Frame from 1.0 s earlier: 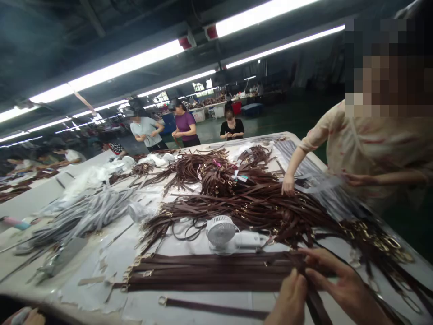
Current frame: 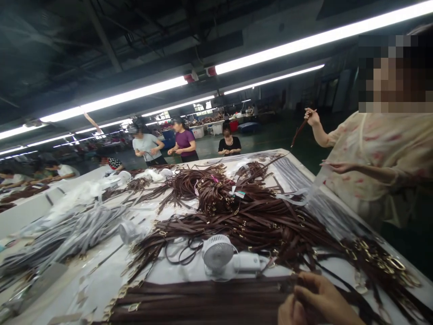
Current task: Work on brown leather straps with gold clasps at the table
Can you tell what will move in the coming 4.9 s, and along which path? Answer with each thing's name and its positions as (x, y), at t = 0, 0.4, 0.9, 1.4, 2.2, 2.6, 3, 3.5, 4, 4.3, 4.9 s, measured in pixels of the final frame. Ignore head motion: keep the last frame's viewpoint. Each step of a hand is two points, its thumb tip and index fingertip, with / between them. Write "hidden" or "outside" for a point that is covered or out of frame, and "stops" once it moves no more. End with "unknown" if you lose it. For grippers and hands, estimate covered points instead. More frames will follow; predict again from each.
brown leather strap with buckle: (298, 293) (314, 303) (301, 289) (298, 280) (296, 284) (294, 282) (293, 282) (291, 285) (294, 286) (291, 283) (288, 284)
left hand: (293, 290)/(306, 301) (301, 298)/(327, 304) (290, 274)/(299, 275) (284, 275)/(288, 264) (286, 279)/(293, 277) (296, 286)/(302, 289) (285, 280)/(294, 282) (284, 283)/(291, 291) (288, 284)/(303, 288) (286, 284)/(299, 287) (279, 280)/(287, 270)
right hand: (292, 281)/(296, 289) (308, 249)/(311, 255) (318, 295)/(315, 305) (309, 287)/(322, 307) (306, 296)/(312, 311) (309, 298)/(305, 294) (301, 297)/(298, 296) (300, 301)/(295, 295) (302, 296)/(299, 288) (302, 294)/(299, 283) (295, 294)/(290, 288)

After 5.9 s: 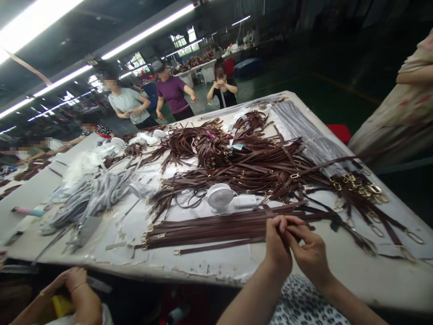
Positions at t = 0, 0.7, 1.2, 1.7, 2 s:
brown leather strap with buckle: (281, 227) (289, 228) (297, 237) (301, 237) (300, 225)
left hand: (279, 220)/(283, 233) (286, 223)/(295, 218) (298, 238)/(300, 241) (311, 249)/(306, 255) (297, 230)/(296, 240)
right hand: (283, 230)/(279, 228) (301, 223)/(297, 216) unknown

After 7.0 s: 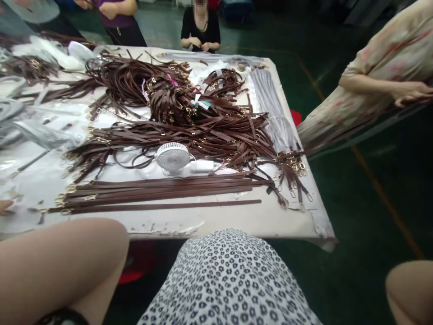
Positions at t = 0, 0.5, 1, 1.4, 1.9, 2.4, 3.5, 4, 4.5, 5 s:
short brown strap with gold buckle and clasp: hidden hidden (271, 192) (264, 204) (256, 201) (245, 204) (245, 205) (309, 205) (279, 191) (267, 193)
long brown strap with gold clasp: (166, 206) (166, 206) (166, 206) (166, 206) (166, 206) (166, 206) (166, 206) (174, 202) (192, 205) (189, 207)

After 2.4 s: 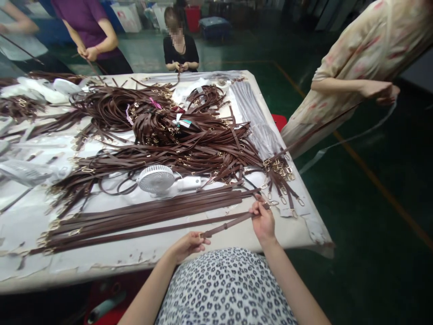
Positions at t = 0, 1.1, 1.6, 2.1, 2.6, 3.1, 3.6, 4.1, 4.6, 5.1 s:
short brown strap with gold buckle and clasp: (230, 224) (231, 225) (291, 219) (261, 207) (247, 212) (240, 225) (227, 220) (223, 214) (216, 223) (216, 222)
long brown strap with gold clasp: (150, 232) (150, 232) (162, 229) (176, 232) (171, 238) (167, 243) (175, 245) (178, 241) (177, 234) (177, 232)
left hand: (206, 241)/(208, 240) (221, 228)/(229, 224) (239, 215)/(238, 212) (240, 215)/(243, 212) (232, 219)/(237, 213) (227, 233)/(234, 227) (222, 223)/(221, 212) (223, 220)/(223, 215) (191, 211)/(195, 213) (191, 212)/(194, 214)
right hand: (258, 202)/(258, 196) (231, 228)/(230, 221) (296, 216)/(292, 208) (263, 206)/(255, 200) (247, 209)/(239, 205) (243, 225)/(231, 222) (227, 222)/(224, 211) (225, 217)/(224, 208) (214, 221)/(215, 223) (211, 220)/(216, 225)

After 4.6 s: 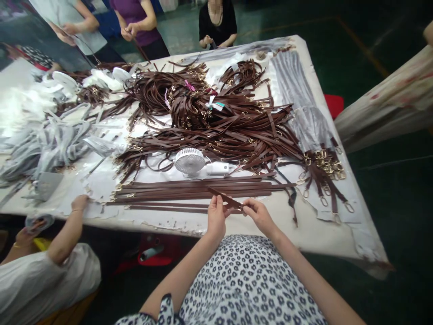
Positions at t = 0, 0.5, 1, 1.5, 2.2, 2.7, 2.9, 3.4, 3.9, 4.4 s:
short brown strap with gold buckle and clasp: (245, 209) (244, 208) (245, 209) (244, 209) (246, 210) (245, 208) (245, 210) (246, 212) (243, 216) (244, 218)
left hand: (221, 194)/(224, 196) (221, 195)/(223, 197) (243, 207)/(238, 203) (222, 197)/(224, 197) (234, 205)/(237, 205) (230, 201)/(235, 202) (233, 205)/(238, 202) (236, 207)/(243, 206) (237, 209)/(240, 209) (237, 210)/(239, 210)

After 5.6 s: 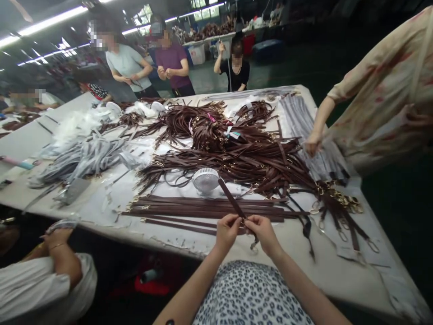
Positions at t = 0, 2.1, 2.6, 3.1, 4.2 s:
short brown strap with gold buckle and clasp: (251, 233) (263, 219) (259, 220) (254, 215) (254, 216)
long brown strap with gold clasp: (215, 233) (184, 257) (222, 240) (222, 228) (224, 228)
left hand: (241, 217)/(243, 217) (253, 219)/(259, 225) (257, 218)/(257, 204) (252, 217)/(254, 203) (252, 216)/(258, 214)
right hand: (243, 219)/(245, 223) (251, 202)/(255, 198) (298, 226)/(283, 233) (263, 222)/(269, 236) (261, 219)/(262, 235)

